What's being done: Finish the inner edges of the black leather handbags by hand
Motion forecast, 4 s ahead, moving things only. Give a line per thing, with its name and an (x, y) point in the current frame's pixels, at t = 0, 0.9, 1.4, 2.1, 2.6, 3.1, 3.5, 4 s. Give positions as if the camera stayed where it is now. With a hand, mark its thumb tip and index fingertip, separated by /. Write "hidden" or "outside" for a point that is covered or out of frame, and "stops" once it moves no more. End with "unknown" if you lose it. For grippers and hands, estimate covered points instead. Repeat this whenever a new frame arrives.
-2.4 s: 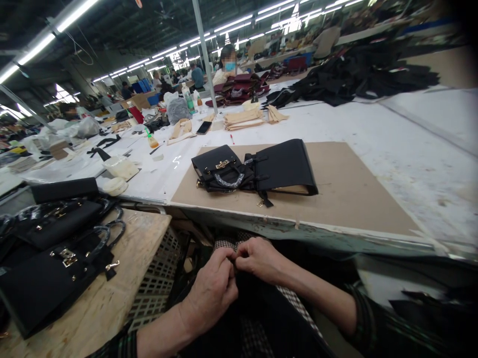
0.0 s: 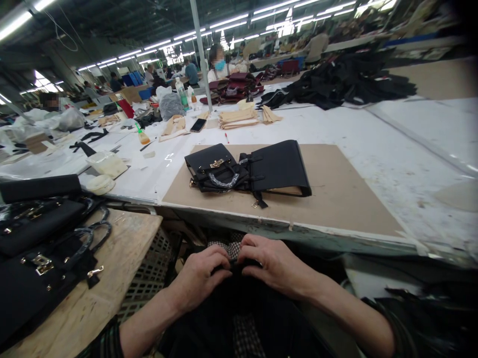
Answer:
black leather handbag with gold hardware: (238, 313) (237, 309) (238, 309) (239, 304) (240, 305) (243, 304) (246, 300) (246, 299)
left hand: (230, 273)/(232, 274) (229, 268)/(227, 272) (226, 269)/(226, 273) (233, 273)/(234, 268) (234, 267)/(234, 271) (237, 266)/(237, 268) stops
right hand: (246, 269)/(240, 267) (242, 265)/(245, 271) (244, 269)/(245, 269) (243, 266)/(243, 276) (246, 266)/(244, 277) (246, 265)/(249, 274) stops

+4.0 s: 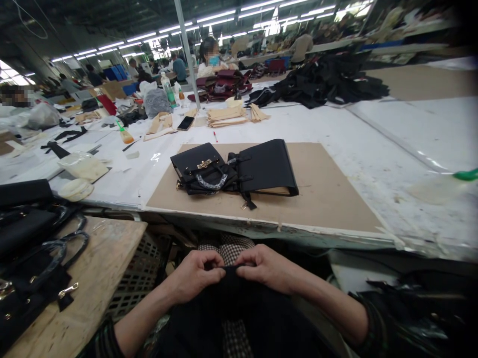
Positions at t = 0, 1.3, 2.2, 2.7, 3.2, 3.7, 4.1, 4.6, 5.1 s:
black leather handbag with gold hardware: (233, 312) (235, 315) (231, 325) (231, 322) (232, 322) (228, 319) (232, 312) (232, 318) (235, 312)
left hand: (226, 273)/(223, 276) (231, 273)/(233, 277) (231, 278)/(229, 282) (226, 282)/(227, 283) (222, 287)/(231, 279) (224, 281)/(227, 278) (226, 275)/(224, 270) (227, 276)/(228, 276) (231, 274)/(230, 275)
right hand: (241, 274)/(237, 281) (246, 282)/(233, 269) (237, 285)/(239, 288) (238, 280)/(241, 286) (238, 273)/(245, 291) (233, 280)/(236, 286) (237, 277)/(237, 276) (245, 278)/(238, 269) (244, 269)/(242, 270)

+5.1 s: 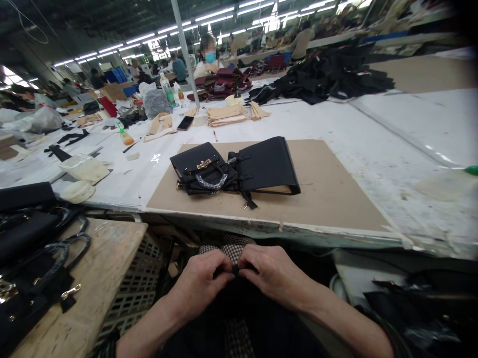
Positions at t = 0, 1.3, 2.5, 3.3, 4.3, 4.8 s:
black leather handbag with gold hardware: (235, 315) (235, 318) (235, 325) (228, 325) (261, 328) outside
left hand: (231, 276)/(230, 277) (231, 274)/(239, 276) (231, 281)/(228, 268) (215, 287)/(227, 284) (177, 251)/(188, 247) outside/(215, 302)
right hand: (245, 271)/(243, 272) (246, 275)/(243, 278) (242, 282)/(236, 271) (236, 280)/(236, 284) (235, 262)/(236, 267) unknown

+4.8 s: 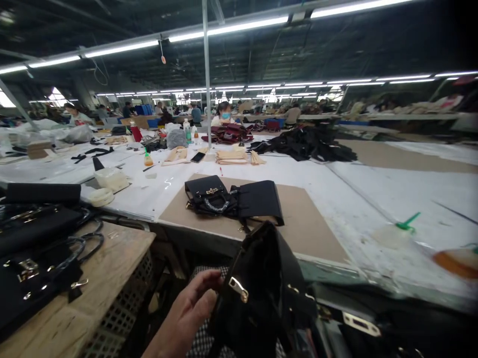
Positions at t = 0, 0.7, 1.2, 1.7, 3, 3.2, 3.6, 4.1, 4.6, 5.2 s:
black leather handbag with gold hardware: (261, 303) (205, 334) (194, 332) (188, 322) (184, 332) (187, 332) (187, 327) (204, 311) (209, 310) (205, 319)
left hand: (214, 289)/(222, 274) (184, 330)/(189, 322) (180, 320)/(185, 303) (166, 302)/(169, 307) (154, 312)/(153, 333) (151, 316)/(152, 330) (188, 289)/(188, 290) (204, 280)/(211, 277) (211, 276)/(216, 275) (220, 285)/(223, 276)

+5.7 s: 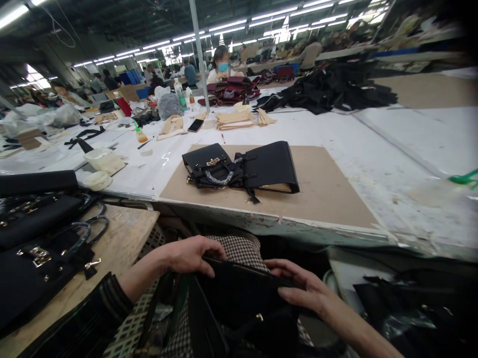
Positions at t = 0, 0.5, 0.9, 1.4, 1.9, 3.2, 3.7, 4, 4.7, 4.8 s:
black leather handbag with gold hardware: (243, 310) (245, 301) (250, 303) (250, 301) (247, 297) (254, 309) (254, 309) (258, 311) (244, 308) (245, 306)
left hand: (214, 281)/(226, 265) (233, 269)/(233, 263) (237, 270)/(232, 270) (237, 268)/(232, 269) (237, 257)/(230, 260) (241, 262)/(245, 265) (242, 263)/(243, 267) (245, 264)/(245, 267) (223, 271)/(224, 256) (215, 272)/(217, 258)
right hand: (285, 291)/(268, 264) (282, 284)/(272, 269) (283, 281)/(277, 269) (278, 282)/(270, 280) (275, 272)/(286, 284) (263, 275)/(278, 287) (282, 285)/(284, 301) (291, 293)/(278, 302) (240, 272)/(229, 271) (244, 271)/(229, 270)

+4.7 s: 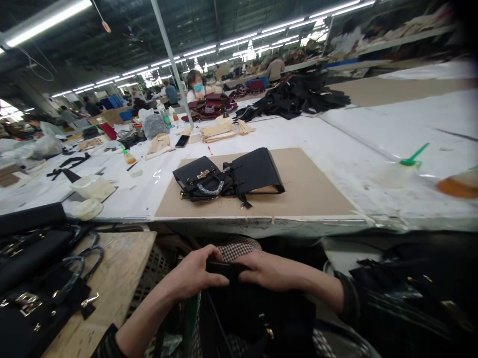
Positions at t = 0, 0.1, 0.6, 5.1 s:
black leather handbag with gold hardware: (250, 313) (251, 312) (256, 301) hidden
right hand: (242, 278)/(232, 280) (245, 276)/(231, 278) (244, 268)/(230, 262) unknown

